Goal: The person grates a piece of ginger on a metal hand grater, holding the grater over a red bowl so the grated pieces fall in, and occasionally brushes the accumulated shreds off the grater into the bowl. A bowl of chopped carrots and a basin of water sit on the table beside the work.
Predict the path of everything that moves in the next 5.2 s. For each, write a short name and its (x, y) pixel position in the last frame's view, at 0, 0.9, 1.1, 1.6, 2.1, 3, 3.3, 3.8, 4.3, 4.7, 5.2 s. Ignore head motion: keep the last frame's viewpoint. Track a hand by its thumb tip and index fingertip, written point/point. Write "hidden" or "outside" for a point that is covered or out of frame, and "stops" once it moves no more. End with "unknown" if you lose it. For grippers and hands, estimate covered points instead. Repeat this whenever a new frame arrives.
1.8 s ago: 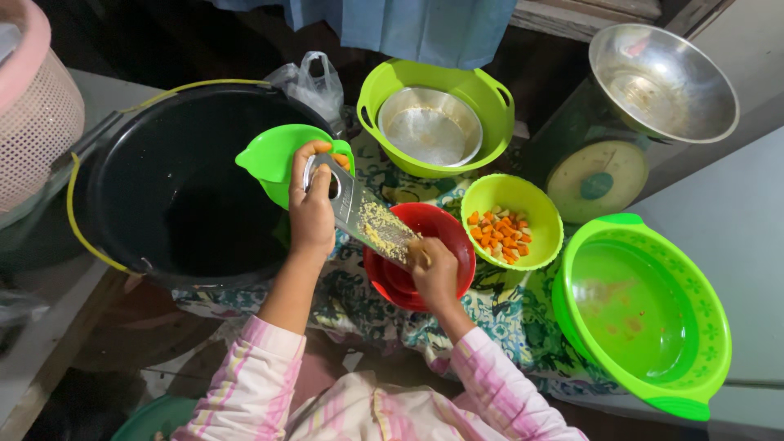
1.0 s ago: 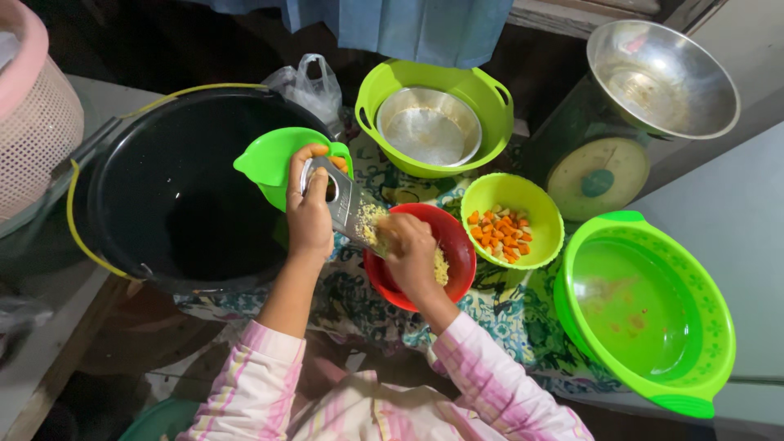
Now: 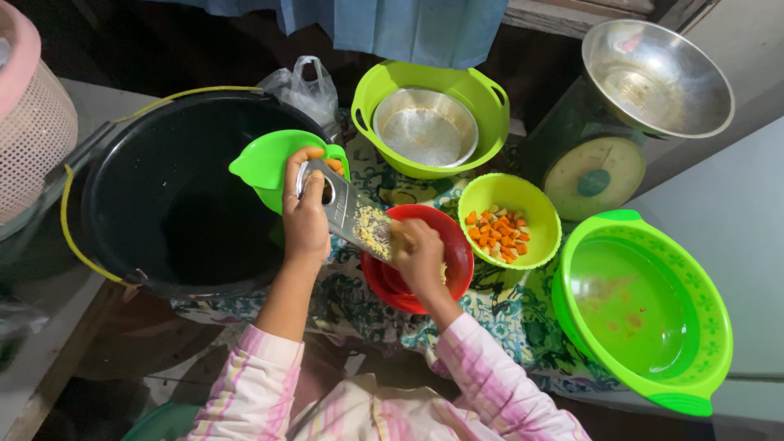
metal hand grater: (358, 219) (359, 218) (360, 219) (359, 219) (357, 220) (357, 219) (343, 206) (356, 218) stops
piece of ginger: (398, 238) (394, 240) (410, 245) (420, 255) (403, 252) (401, 246) (354, 229) (393, 237) (397, 246) (404, 249) (394, 244)
right hand: (397, 233)/(395, 227) (395, 247)/(388, 232) (403, 236)/(402, 230) (413, 244)/(414, 241) (408, 259)/(398, 242) (398, 246)/(394, 234) (362, 234)/(356, 219) (393, 235)/(392, 228) (400, 251)/(396, 236) (402, 245)/(398, 235) (396, 246)/(389, 234)

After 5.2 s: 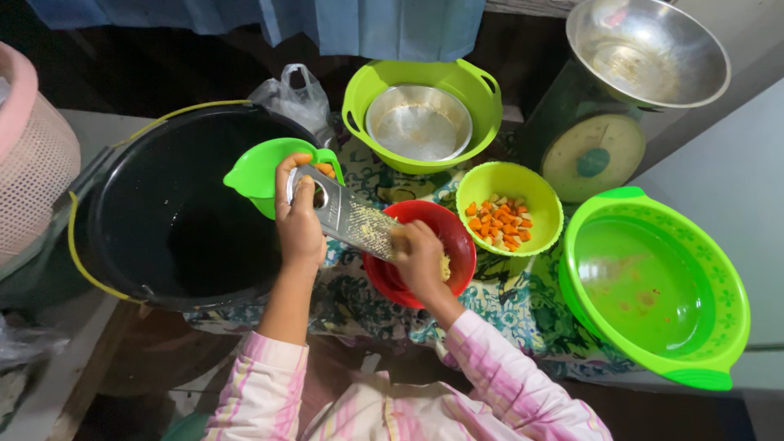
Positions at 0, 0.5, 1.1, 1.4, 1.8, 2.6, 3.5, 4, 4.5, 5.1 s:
metal hand grater: (353, 222) (350, 223) (348, 220) (353, 222) (352, 222) (339, 211) (355, 222) stops
piece of ginger: (398, 241) (383, 234) (364, 229) (405, 239) (403, 234) (359, 220) (410, 236) (412, 239) (392, 237) (380, 240)
right hand: (400, 243)/(392, 232) (387, 242)/(381, 230) (377, 241)/(368, 230) (402, 239)/(399, 233) (394, 231)/(394, 225) (366, 229)/(364, 221) (404, 233)/(404, 228) (404, 238)/(404, 232) (389, 239)/(389, 234) (381, 244)/(380, 239)

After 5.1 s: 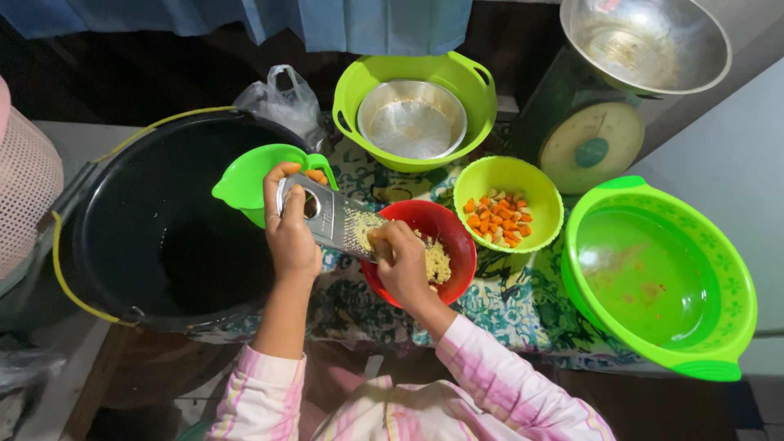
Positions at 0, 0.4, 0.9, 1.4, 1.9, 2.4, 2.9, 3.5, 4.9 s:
piece of ginger: (379, 241) (376, 239) (399, 230) (402, 242) (393, 238) (382, 237) (373, 237) (370, 235) (381, 241)
right hand: (380, 245)/(379, 240) (382, 248)/(378, 239) (390, 237)/(392, 226) (397, 235)/(395, 229) (390, 239)/(390, 234) (383, 239)/(380, 233) (380, 243)/(374, 232) (378, 240)/(373, 230) (387, 238)/(384, 233)

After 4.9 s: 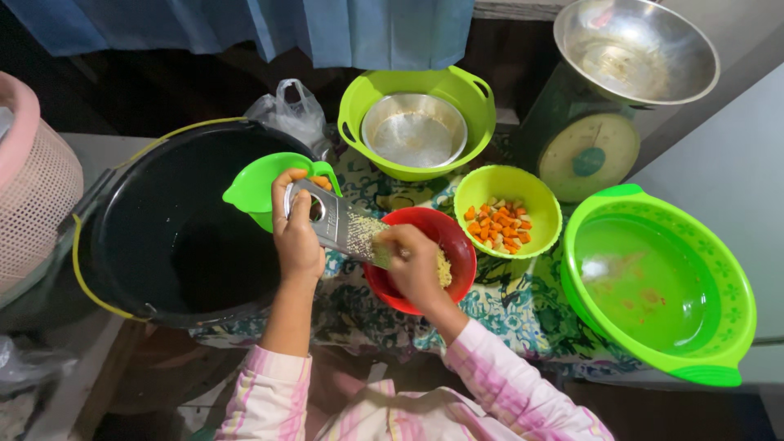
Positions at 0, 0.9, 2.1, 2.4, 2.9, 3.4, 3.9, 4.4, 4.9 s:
piece of ginger: (383, 247) (369, 247) (415, 261) (375, 246) (366, 247) (365, 243) (372, 241) (381, 239) (393, 238)
right hand: (389, 245)/(386, 239) (382, 258)/(375, 249) (410, 259)/(408, 254) (382, 253)/(376, 244) (372, 251)/(372, 247) (370, 247)/(368, 242) (380, 243)/(374, 238) (384, 240)/(380, 234) (395, 239)/(388, 234)

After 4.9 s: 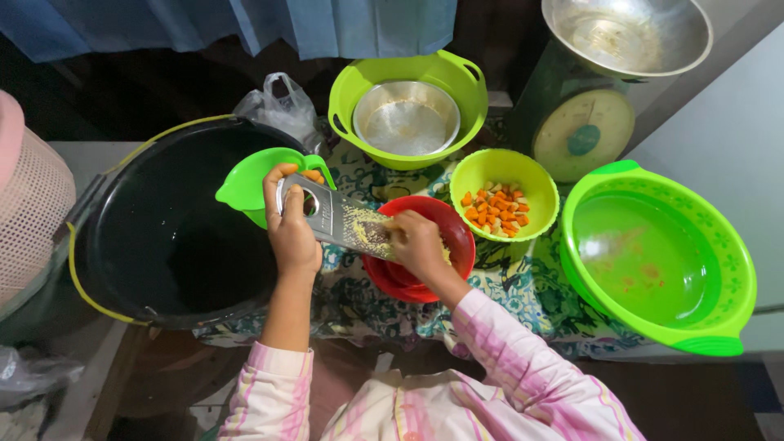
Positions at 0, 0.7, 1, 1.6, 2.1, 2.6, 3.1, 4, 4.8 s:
piece of ginger: (392, 228) (373, 229) (392, 227) (367, 228) (366, 226) (395, 204) (375, 225) (384, 231) (409, 235)
right hand: (394, 229)/(386, 224) (380, 233)/(379, 228) (390, 228)/(390, 224) (376, 232)/(374, 227) (376, 229)/(373, 224) (397, 209)/(395, 202) (385, 229)/(382, 221) (384, 236)/(383, 227) (412, 240)/(406, 229)

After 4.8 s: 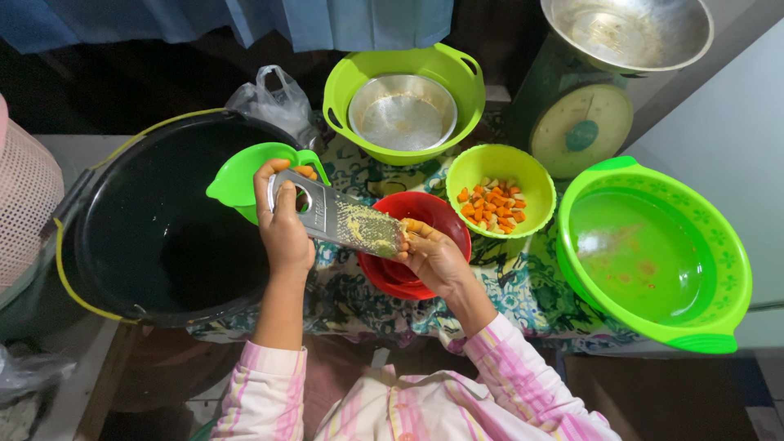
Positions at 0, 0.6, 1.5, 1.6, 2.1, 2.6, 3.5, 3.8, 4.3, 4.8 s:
right hand: (408, 236)/(402, 225) (408, 225)/(403, 221) (479, 225)/(473, 216) (562, 213)/(560, 203) (623, 234)/(620, 234) (416, 218)/(419, 224) (436, 247)/(427, 249) (422, 238)/(420, 230) (415, 219)/(419, 223) (411, 231)/(409, 218)

